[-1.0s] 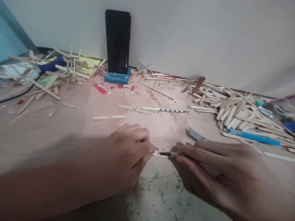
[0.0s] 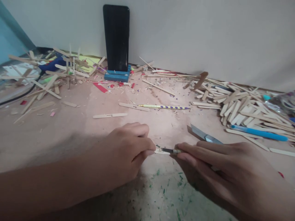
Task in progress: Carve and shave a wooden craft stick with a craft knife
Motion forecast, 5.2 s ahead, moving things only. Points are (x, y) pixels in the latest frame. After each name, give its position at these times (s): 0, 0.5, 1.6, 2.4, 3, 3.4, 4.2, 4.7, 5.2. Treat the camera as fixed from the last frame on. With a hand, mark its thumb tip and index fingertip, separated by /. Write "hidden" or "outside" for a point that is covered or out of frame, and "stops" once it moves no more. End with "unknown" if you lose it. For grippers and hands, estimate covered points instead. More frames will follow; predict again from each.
wooden craft stick: (159, 151) (160, 147) (158, 152) (158, 154) (157, 154) (157, 153) (158, 153) (158, 153) (154, 159)
left hand: (146, 143)/(147, 159) (153, 155)/(160, 158) (163, 172)/(168, 137) (163, 171)/(168, 136) (163, 171)/(168, 136) (162, 170)/(168, 136) (162, 172)/(168, 136) (162, 173)/(168, 136) (147, 141)/(160, 144)
right hand: (178, 156)/(183, 166) (180, 156)/(175, 155) (178, 154)/(185, 168) (177, 155)/(180, 168) (177, 156)/(184, 171) (177, 155)/(185, 171) (176, 156)/(184, 170) (178, 155)/(179, 164) (179, 155)/(179, 165)

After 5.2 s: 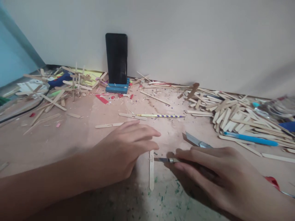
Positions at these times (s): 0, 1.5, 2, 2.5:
wooden craft stick: (152, 166) (155, 155) stops
left hand: (145, 149)/(157, 151) (146, 148)/(147, 161) (147, 148)/(144, 164) (147, 148)/(144, 164)

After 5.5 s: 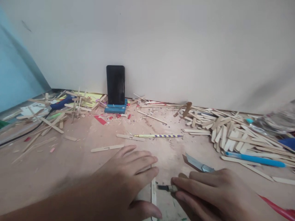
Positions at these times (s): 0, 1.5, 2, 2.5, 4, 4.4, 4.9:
wooden craft stick: (153, 192) (158, 188) (158, 189) (158, 188) (156, 189) (158, 190) (157, 188)
left hand: (160, 212)/(159, 178) (144, 176)/(144, 193) (138, 175)/(141, 194) (140, 173)/(142, 193) (146, 172)/(145, 189) (142, 171)/(145, 189) (142, 171)/(145, 190)

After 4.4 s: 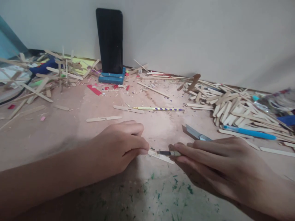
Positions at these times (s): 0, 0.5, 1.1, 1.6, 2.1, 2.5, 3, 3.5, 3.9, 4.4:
slim craft knife with dark blade: (174, 153) (171, 154) (171, 155) (170, 154) (167, 153) (172, 154) (170, 155) (167, 155) stops
left hand: (142, 140)/(143, 154) (142, 139)/(144, 155) (141, 140)/(142, 155) (143, 140)/(142, 154) (151, 172)/(141, 177) (157, 177)/(166, 140) (162, 186)/(162, 137) (164, 187)/(161, 139) (166, 191)/(161, 139) (164, 189)/(161, 138)

